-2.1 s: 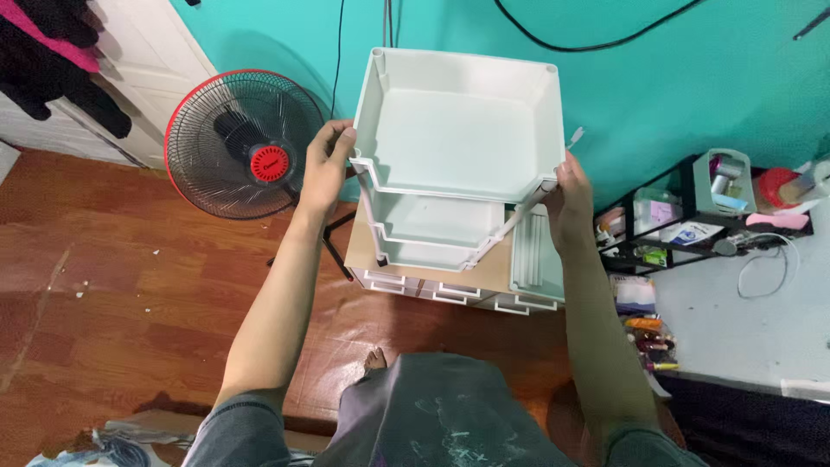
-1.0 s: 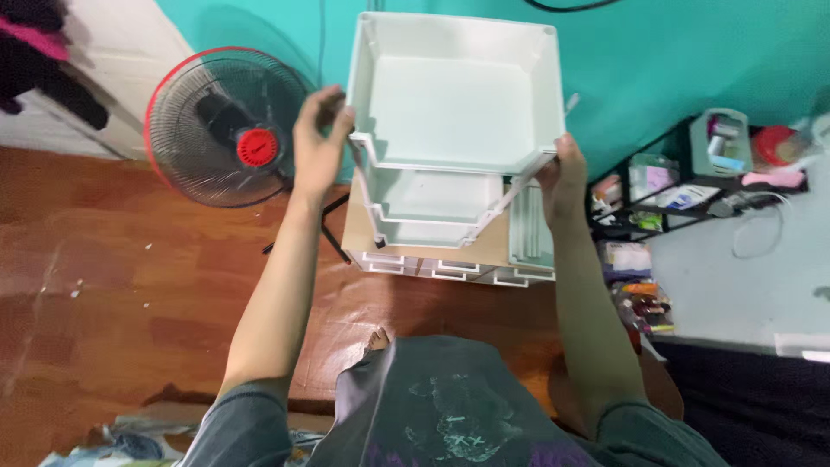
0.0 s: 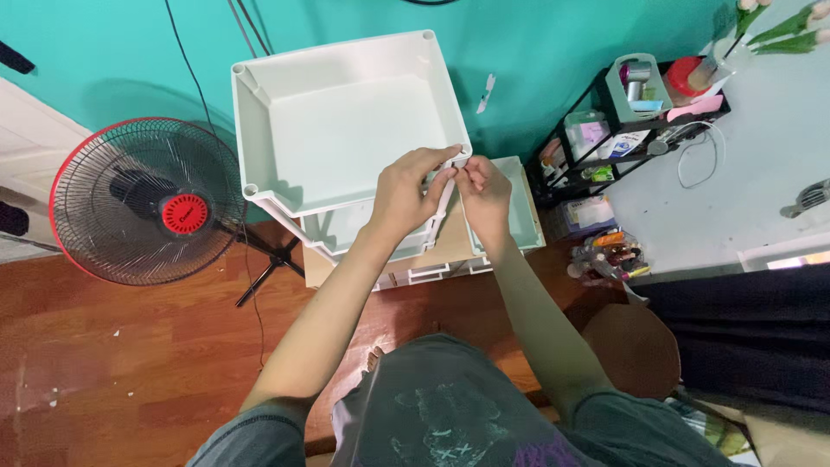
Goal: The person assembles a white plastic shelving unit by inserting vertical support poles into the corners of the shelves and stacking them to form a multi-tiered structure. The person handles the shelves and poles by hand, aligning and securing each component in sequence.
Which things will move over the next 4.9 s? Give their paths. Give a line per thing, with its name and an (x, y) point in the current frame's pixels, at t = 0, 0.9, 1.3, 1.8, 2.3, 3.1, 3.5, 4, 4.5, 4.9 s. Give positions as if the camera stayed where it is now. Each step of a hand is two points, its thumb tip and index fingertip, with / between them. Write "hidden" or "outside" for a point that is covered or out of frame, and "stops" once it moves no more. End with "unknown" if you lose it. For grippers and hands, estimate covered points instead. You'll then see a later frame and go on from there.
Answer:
white plastic shelf tray: (350, 125) (350, 127) (341, 120) (347, 123) (346, 119) (355, 123) (331, 133) (331, 133) (344, 144) (368, 147)
left hand: (450, 171)/(457, 148) (421, 174)/(420, 145) (257, 171)/(215, 148) (256, 176)/(290, 193) (257, 183)/(276, 163) (264, 174)/(292, 182) (221, 177)/(242, 164) (251, 129)/(256, 117) (277, 113)/(283, 100) (280, 116)/(283, 100)
right hand: (456, 170)/(457, 167) (485, 145)/(467, 132) (483, 139)/(456, 128) (480, 140)/(455, 149) (489, 146)/(465, 155) (487, 147)/(463, 141) (455, 116)/(460, 94) (284, 147)/(282, 131) (241, 94)/(214, 71) (258, 96)/(236, 80)

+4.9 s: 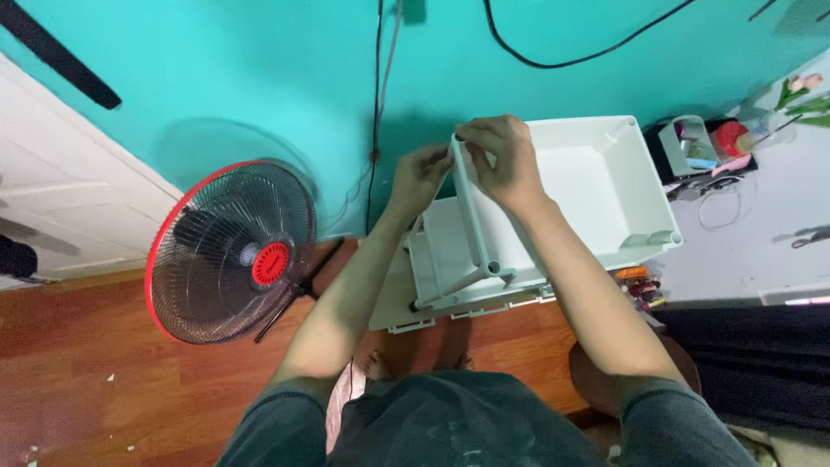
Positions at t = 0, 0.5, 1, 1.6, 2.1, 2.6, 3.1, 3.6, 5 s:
white plastic shelf tray: (568, 197) (563, 193) (582, 199) (573, 200) (573, 200) (573, 200) (573, 200) (589, 197) (599, 199)
left hand: (452, 160)/(455, 145) (445, 161)/(448, 133) (497, 176)/(502, 158) (732, 297)/(722, 294) (716, 265)/(712, 266) (687, 201)/(677, 205) (789, 160)/(779, 153) (761, 122)/(769, 84) (741, 132)/(738, 131)
right hand: (472, 148)/(460, 133) (480, 155)/(458, 132) (569, 195)/(567, 166) (736, 284)/(731, 263) (738, 274)/(725, 260) (710, 215)/(699, 209) (729, 158)/(713, 160) (708, 122)/(691, 116) (679, 110)/(664, 130)

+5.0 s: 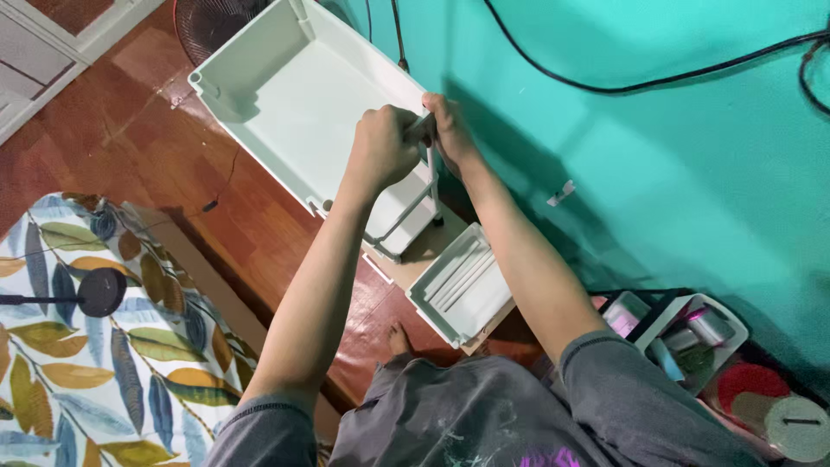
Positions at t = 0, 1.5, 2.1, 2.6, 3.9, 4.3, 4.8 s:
white plastic shelf tray: (311, 109) (332, 172) stops
white plastic support pole: hidden hidden hidden hidden (473, 308) (470, 314) (489, 342)
left hand: (414, 132)/(422, 135) (385, 234)/(380, 231) (380, 260)/(376, 259) (385, 274)/(364, 266) (448, 316)/(448, 313) (474, 293)/(477, 289) (444, 331)/(444, 324)
right hand: (429, 95)/(422, 115) (436, 156)/(436, 149) (439, 188)/(443, 180) (455, 220)/(466, 202) (461, 318)/(468, 325) (471, 345)/(476, 344) (535, 355)/(543, 347)

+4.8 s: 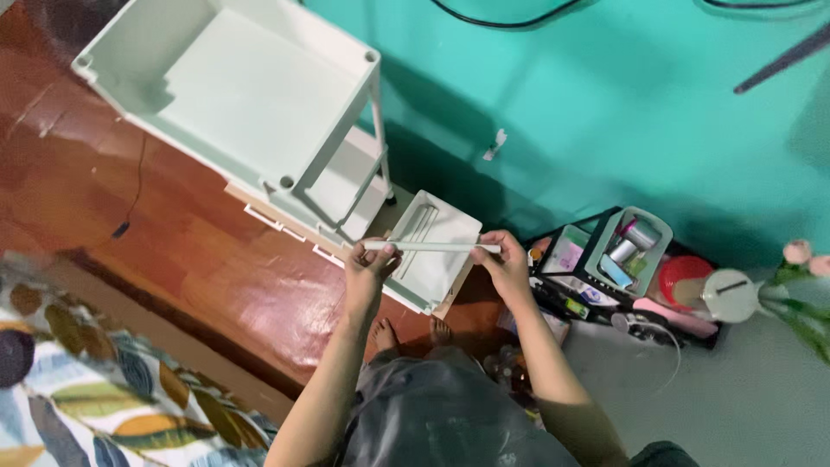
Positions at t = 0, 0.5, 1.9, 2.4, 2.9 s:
white plastic support pole: (432, 246) (378, 276) (289, 314) (286, 309) (274, 249)
left hand: (388, 245)/(387, 240) (313, 300)/(319, 280) (221, 330)/(236, 319) (217, 334)/(225, 315) (179, 284)/(212, 266)
right hand: (475, 248)/(481, 241) (438, 262)/(438, 249) (343, 302)/(348, 288) (347, 291)/(354, 271) (275, 247)/(277, 235)

